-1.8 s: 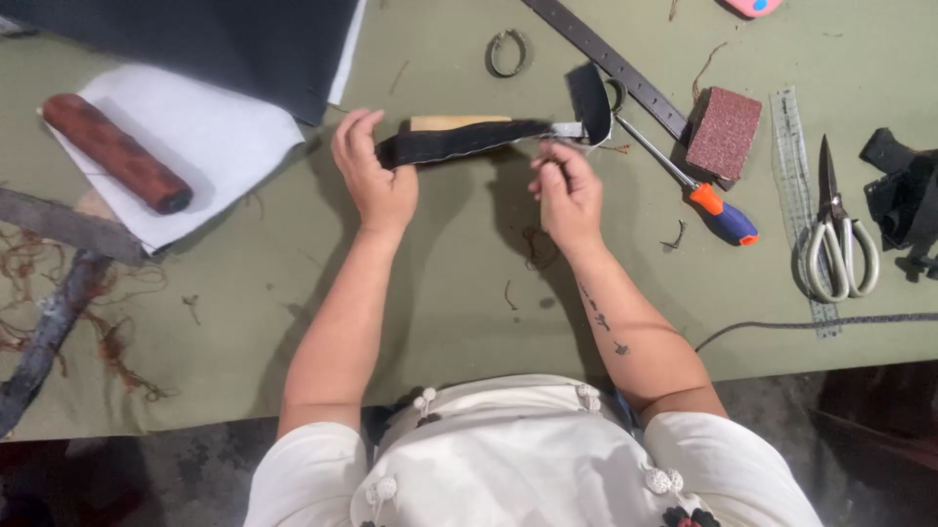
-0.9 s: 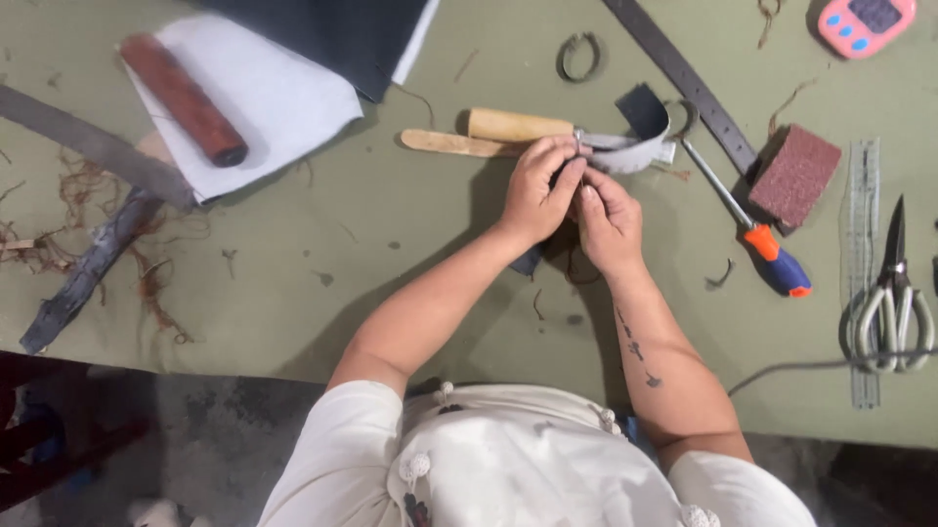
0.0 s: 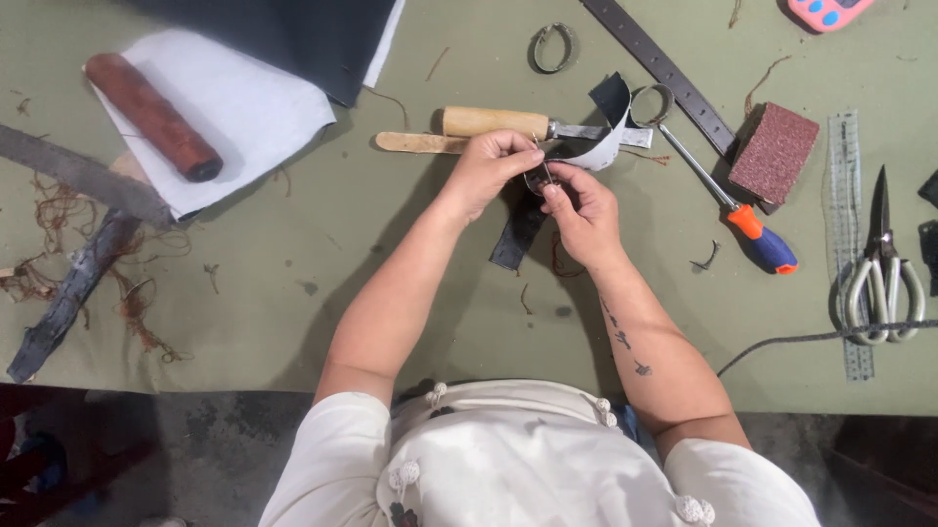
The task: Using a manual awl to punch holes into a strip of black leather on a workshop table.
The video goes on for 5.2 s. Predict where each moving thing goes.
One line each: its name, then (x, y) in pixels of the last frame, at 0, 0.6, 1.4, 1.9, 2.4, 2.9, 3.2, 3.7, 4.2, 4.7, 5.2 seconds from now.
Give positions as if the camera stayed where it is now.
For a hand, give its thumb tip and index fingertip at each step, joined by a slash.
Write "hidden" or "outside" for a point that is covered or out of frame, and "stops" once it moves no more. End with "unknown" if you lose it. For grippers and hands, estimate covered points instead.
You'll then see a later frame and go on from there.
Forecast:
black leather strip: (554, 161) (552, 160) (547, 167) (556, 161) (553, 163) (548, 160) (548, 162) (538, 174) (533, 162) (539, 153) (549, 160)
wooden-handled awl: (551, 181) (544, 179) (544, 183) (551, 181) (545, 183) (542, 188) (543, 190) (550, 229) stops
left hand: (542, 154)/(538, 153) (535, 157)/(531, 155) (533, 142)/(530, 141) (548, 155)/(544, 153) (535, 147)/(532, 146) (538, 146)/(536, 144) (543, 150)/(542, 144) (529, 143)/(528, 140) (519, 138)/(525, 139) (523, 170)/(541, 153) (535, 162)/(536, 153)
right hand: (550, 186)/(548, 168) (545, 185)/(542, 168) (550, 189)/(538, 165) (553, 183)/(545, 161) (547, 189)/(543, 166) (547, 191)/(544, 165) (549, 193)/(542, 165) (537, 198)/(524, 176) (554, 196)/(539, 178) (555, 190)/(545, 166) (549, 193)/(546, 165)

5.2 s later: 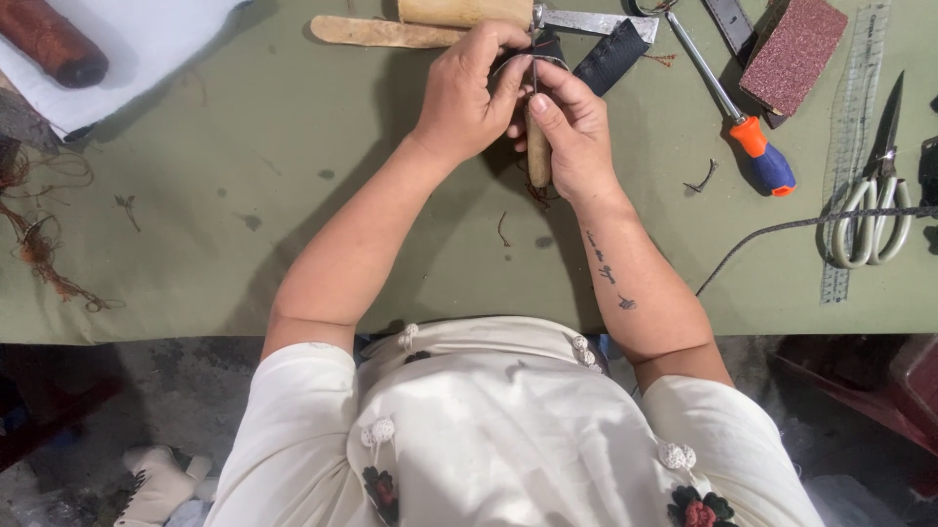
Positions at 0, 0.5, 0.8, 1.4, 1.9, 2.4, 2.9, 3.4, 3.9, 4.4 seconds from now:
black leather strip: (536, 56) (536, 61) (532, 53) (532, 47) (526, 41) (517, 44) (514, 48) (509, 45) (478, 28) (450, 64)
wooden-handled awl: (536, 141) (535, 142) (534, 140) (526, 107) (522, 103) (534, 127) (532, 120) (556, 105) (596, 121) (652, 97)
long brown thread: (533, 187) (532, 187) (531, 186) (530, 187) (532, 188) (535, 186) (534, 180) (527, 172) (528, 112) (541, 54)
left hand: (520, 58)/(520, 45) (514, 55)/(515, 58) (511, 44)/(503, 56) (506, 44)/(500, 55) (501, 44)/(495, 59) (503, 41)/(501, 53) (505, 43)/(500, 60) (497, 41)/(506, 48) (464, 19)/(472, 18) (425, 77)/(428, 66)
right hand: (535, 99)/(532, 63) (529, 103)/(519, 73) (523, 107)/(522, 61) (528, 116)/(525, 54) (529, 123)/(518, 53) (522, 114)/(514, 63) (523, 116)/(519, 71) (537, 95)/(544, 50) (616, 71)/(622, 18) (699, 41)/(703, 12)

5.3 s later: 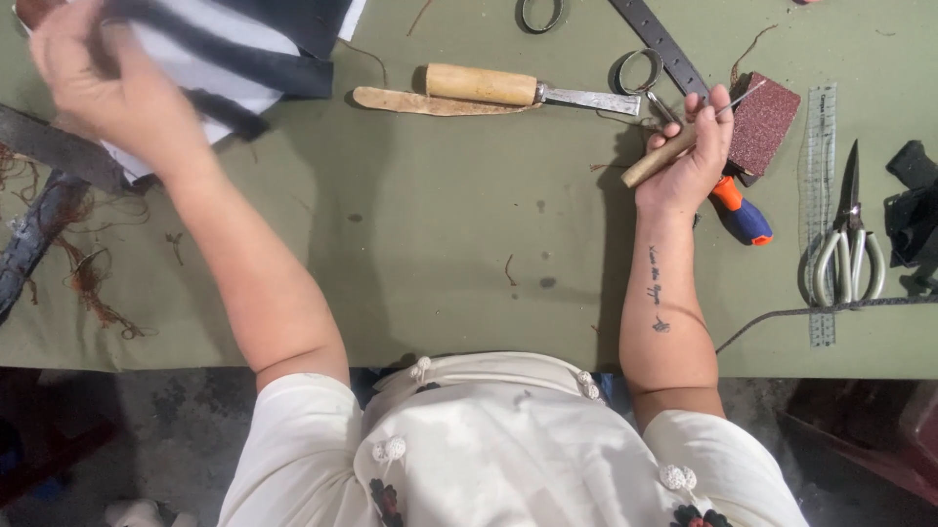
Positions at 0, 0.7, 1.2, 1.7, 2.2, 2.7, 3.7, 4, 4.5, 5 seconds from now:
black leather strip: (198, 41) (87, 110) (40, 107) (558, 160) (569, 144) (581, 126) (550, 90) (540, 96) (541, 101) (539, 106)
wooden-handled awl: (668, 151) (687, 161) (682, 160) (568, 207) (638, 168) (621, 170) (589, 173) (560, 165) (545, 157) (544, 163)
long brown thread: (440, 114) (439, 141) (411, 194) (361, 171) (430, 246) (388, 188) (388, 214) (431, 243) stops
left hand: (119, 31)/outside outside outside (549, 177)/(567, 134) (524, 154)/(527, 157) (546, 153)/(554, 136) (530, 93)/(536, 86) (517, 109)/(509, 103) (514, 107)/(522, 104) (512, 108)/(523, 108)
right hand: (705, 111)/(715, 92) (748, 117)/(759, 102) (737, 113)/(741, 96) (578, 151)/(571, 110) (668, 117)/(686, 100) (640, 116)/(659, 98) (583, 132)/(626, 84) (539, 166)/(560, 106) (538, 168)/(534, 128) (539, 168)/(535, 129)

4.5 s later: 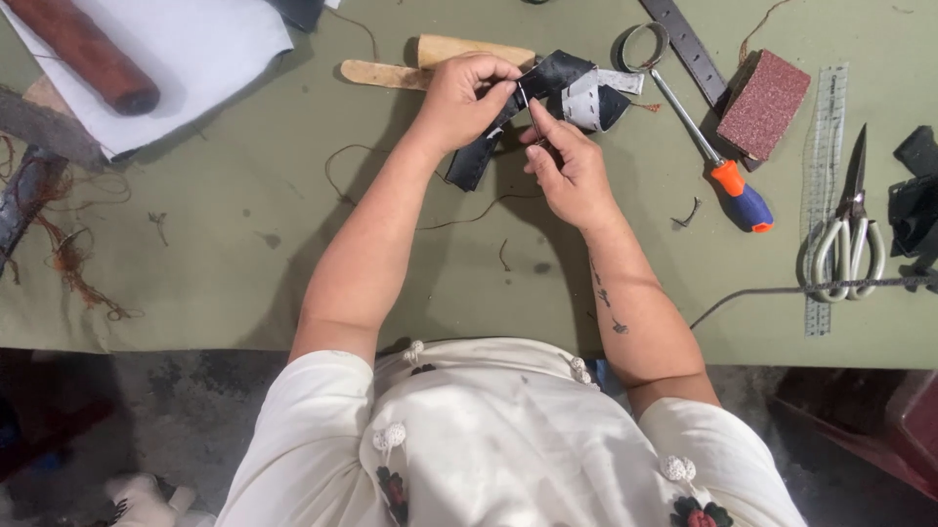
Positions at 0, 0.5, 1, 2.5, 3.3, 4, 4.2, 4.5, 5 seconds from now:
black leather strip: (539, 79) (537, 84) (540, 80) (540, 85) (551, 85) (547, 75) (548, 72) (547, 85) (559, 86)
long brown thread: (418, 227) (419, 229) (423, 230) (424, 229) (432, 230) (370, 196) (369, 196) (367, 206) (367, 204)
left hand: (511, 85)/(520, 82) (508, 87)/(521, 87) (517, 83)/(520, 89) (503, 97)/(520, 90) (518, 92)/(514, 96) (519, 90)/(515, 89) (520, 90)/(514, 90) (523, 92)/(517, 91) (526, 103)/(522, 103)

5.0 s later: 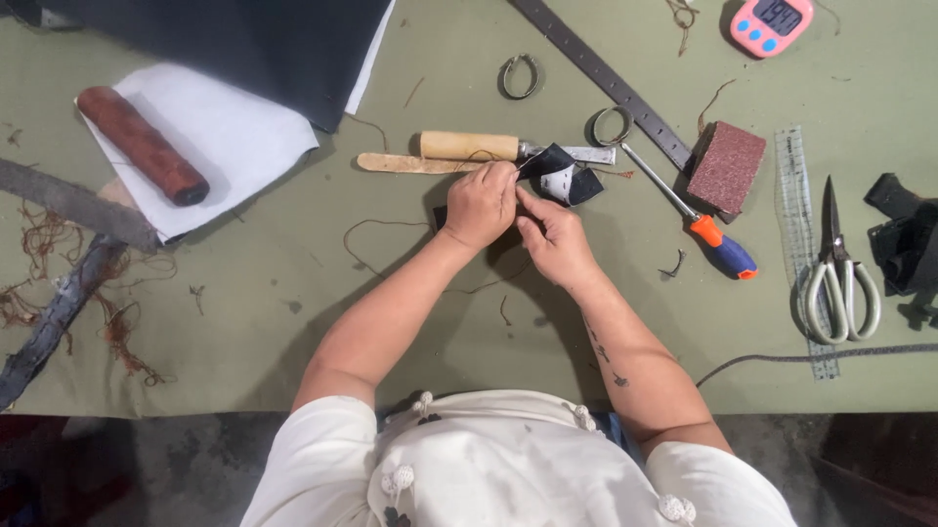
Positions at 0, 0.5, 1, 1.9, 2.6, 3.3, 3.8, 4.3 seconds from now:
black leather strip: (542, 161) (546, 170) (542, 167) (518, 169) (520, 188) (522, 186) (529, 163) (516, 169)
wooden-handled awl: (526, 212) (534, 214) (550, 226) (536, 203) (525, 214) (526, 213) (542, 192) (538, 189)
long brown thread: (378, 269) (378, 270) (371, 266) (352, 254) (409, 285) (416, 289) (416, 290) (401, 290)
left hand: (515, 177)/(512, 177) (522, 185)/(518, 184) (527, 190)/(522, 153) (503, 195)/(495, 154) (509, 206)/(518, 182) (504, 196)/(497, 197) (481, 201)/(492, 197) (360, 213)/(368, 205)
right hand: (522, 220)/(516, 187) (527, 213)/(522, 185) (547, 195)/(549, 164) (526, 210)/(529, 181) (515, 221)/(512, 191) (519, 215)/(517, 185) (537, 191)/(538, 161) (533, 188)/(535, 159)

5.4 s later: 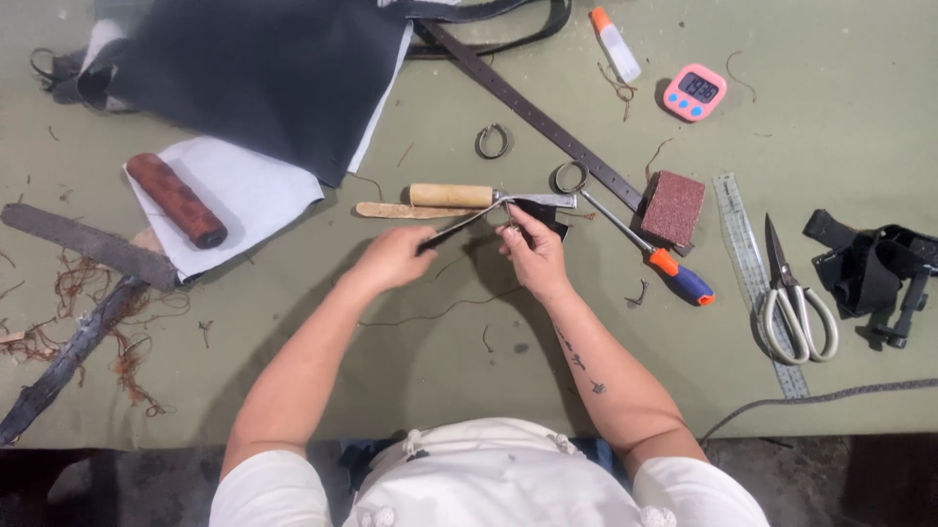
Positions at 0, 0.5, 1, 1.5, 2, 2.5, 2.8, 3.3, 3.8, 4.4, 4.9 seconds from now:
black leather strip: (495, 206) (490, 219) (493, 219) (497, 225) (496, 222) (495, 232) (494, 229) (492, 229) (488, 230) (492, 220) (492, 220)
wooden-handled awl: (514, 230) (509, 239) (500, 245) (500, 245) (502, 243) (512, 241) (508, 240) stops
long brown thread: (399, 319) (387, 323) (404, 317) (416, 313) (417, 313) (389, 315) (349, 255) (304, 268) (294, 283) stops
left hand: (432, 257)/(429, 253) (340, 237)/(342, 231) (473, 213)/(477, 191) (490, 238)/(503, 211) (491, 232)/(498, 208) (361, 262)/(366, 258) (243, 286)/(249, 276) (162, 297)/(161, 291) (438, 238)/(442, 227) (478, 203)/(486, 206) (475, 203)/(485, 199)
right hand: (508, 230)/(509, 206) (502, 238)/(504, 215) (495, 241)/(490, 219) (497, 245)/(492, 222) (500, 247)/(495, 226) (512, 242)/(508, 221) (506, 243)/(505, 226) stops

